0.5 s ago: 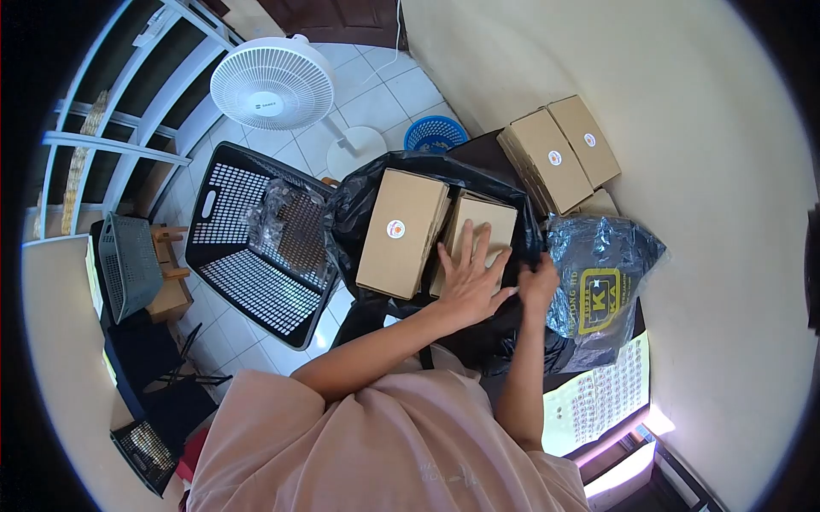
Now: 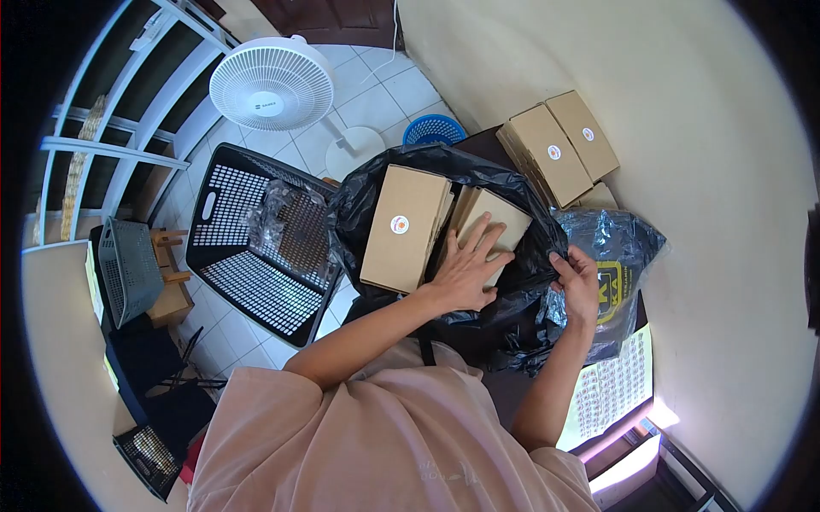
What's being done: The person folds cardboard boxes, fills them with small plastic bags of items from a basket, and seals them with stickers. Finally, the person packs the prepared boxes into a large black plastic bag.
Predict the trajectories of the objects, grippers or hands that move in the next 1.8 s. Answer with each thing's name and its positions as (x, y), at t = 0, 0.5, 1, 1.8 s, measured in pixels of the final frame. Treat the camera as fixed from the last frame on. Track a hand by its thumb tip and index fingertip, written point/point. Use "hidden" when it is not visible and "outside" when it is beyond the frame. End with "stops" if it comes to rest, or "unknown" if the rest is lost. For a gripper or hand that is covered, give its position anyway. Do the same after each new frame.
right hand: (553, 252)/(557, 260) (557, 249)/(562, 249) (548, 259)/(560, 254) (579, 264)/(592, 257)

